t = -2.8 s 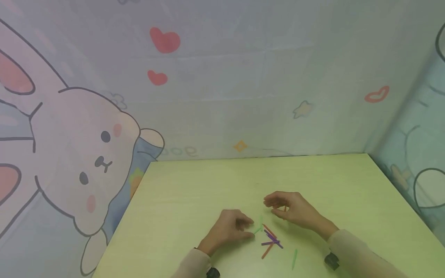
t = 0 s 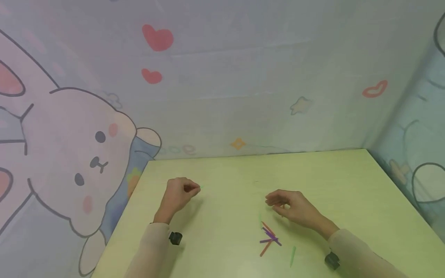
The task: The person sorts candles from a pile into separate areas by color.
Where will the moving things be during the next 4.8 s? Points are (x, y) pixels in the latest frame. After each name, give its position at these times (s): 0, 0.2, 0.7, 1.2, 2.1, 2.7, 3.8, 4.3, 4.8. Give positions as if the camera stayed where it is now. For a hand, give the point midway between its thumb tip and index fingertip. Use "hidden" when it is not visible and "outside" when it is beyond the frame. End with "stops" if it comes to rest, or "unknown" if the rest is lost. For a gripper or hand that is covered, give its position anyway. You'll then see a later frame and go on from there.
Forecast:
green candle: (201, 188) (189, 185) (182, 192) (183, 192) (183, 192) (183, 192) hidden (181, 193) (181, 193)
green candle: (260, 219) (260, 219) (260, 219) (260, 219) (260, 219) (255, 219) (252, 203) (245, 188) (239, 184)
left hand: (200, 187) (190, 183) (183, 188) (184, 190) (184, 190) (183, 190) (192, 190) (220, 198) (257, 229)
right hand: (265, 200) (267, 200) (268, 201) (268, 201) (260, 208) (254, 214) (253, 200) (245, 186) (238, 181)

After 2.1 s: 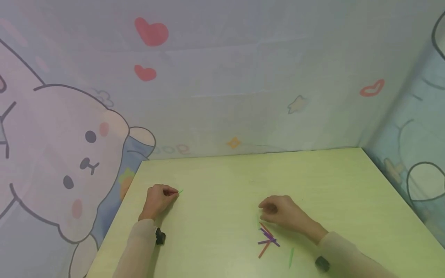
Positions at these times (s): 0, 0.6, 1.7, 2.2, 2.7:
green candle: (259, 219) (252, 220) (250, 203) (242, 189) (236, 184)
left hand: (179, 191) (179, 190) (188, 191) (216, 199) (254, 231)
right hand: (257, 208) (252, 214) (250, 201) (242, 186) (235, 182)

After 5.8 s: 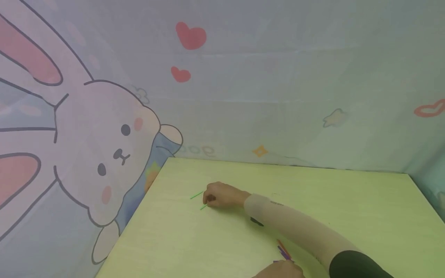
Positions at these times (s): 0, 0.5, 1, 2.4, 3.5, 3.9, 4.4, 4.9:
green candle: hidden hidden hidden (214, 194) (199, 198) stops
right hand: (206, 201) (206, 201) (212, 191) (292, 194) (298, 228) (299, 227) (298, 230) (298, 231)

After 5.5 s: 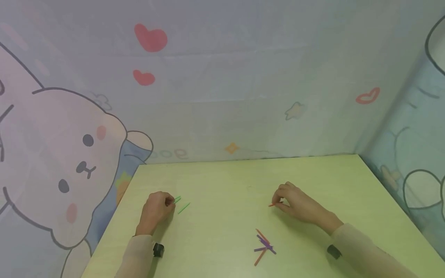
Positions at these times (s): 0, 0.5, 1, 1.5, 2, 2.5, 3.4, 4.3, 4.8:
red candle: (275, 205) (266, 197) (251, 184) (243, 186) stops
red candle: (260, 257) (260, 257) (260, 257) (263, 258) (267, 264) (270, 266) (271, 267) (270, 263) (248, 224)
left hand: (175, 199) (198, 198) (240, 230) (252, 251) (260, 261) (258, 260) (260, 260) (258, 256) (242, 219)
right hand: (270, 202) (262, 194) (248, 182) (239, 183) (235, 185) (236, 186) (236, 185) (240, 181) (250, 184)

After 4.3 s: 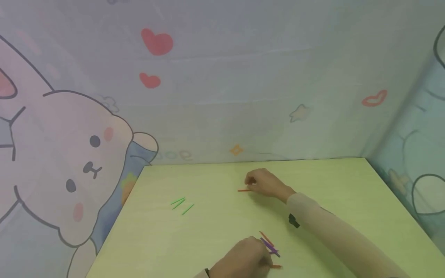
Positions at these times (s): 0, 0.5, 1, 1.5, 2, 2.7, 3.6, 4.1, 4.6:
red candle: (274, 266) (251, 226) (244, 201) (243, 199) stops
red candle: (266, 239) (266, 239) (266, 239) (265, 237) (264, 239) (266, 231) (267, 222) (267, 212) (268, 195)
left hand: (262, 259) (246, 222) (239, 199) (239, 195) (241, 194) (241, 193) (241, 193) (240, 194) (240, 196)
right hand: (244, 183) (254, 186) (262, 214) (263, 232) (263, 235) (265, 227) (265, 217) (265, 207) (267, 194)

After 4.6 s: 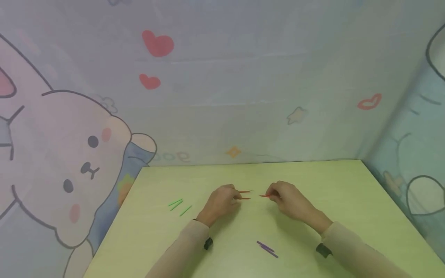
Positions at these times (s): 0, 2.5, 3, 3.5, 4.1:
red candle: (266, 196) (244, 195) stops
purple candle: hidden hidden hidden (278, 267) (263, 216)
right hand: (265, 195) (243, 192) (247, 191) (260, 203) (269, 232)

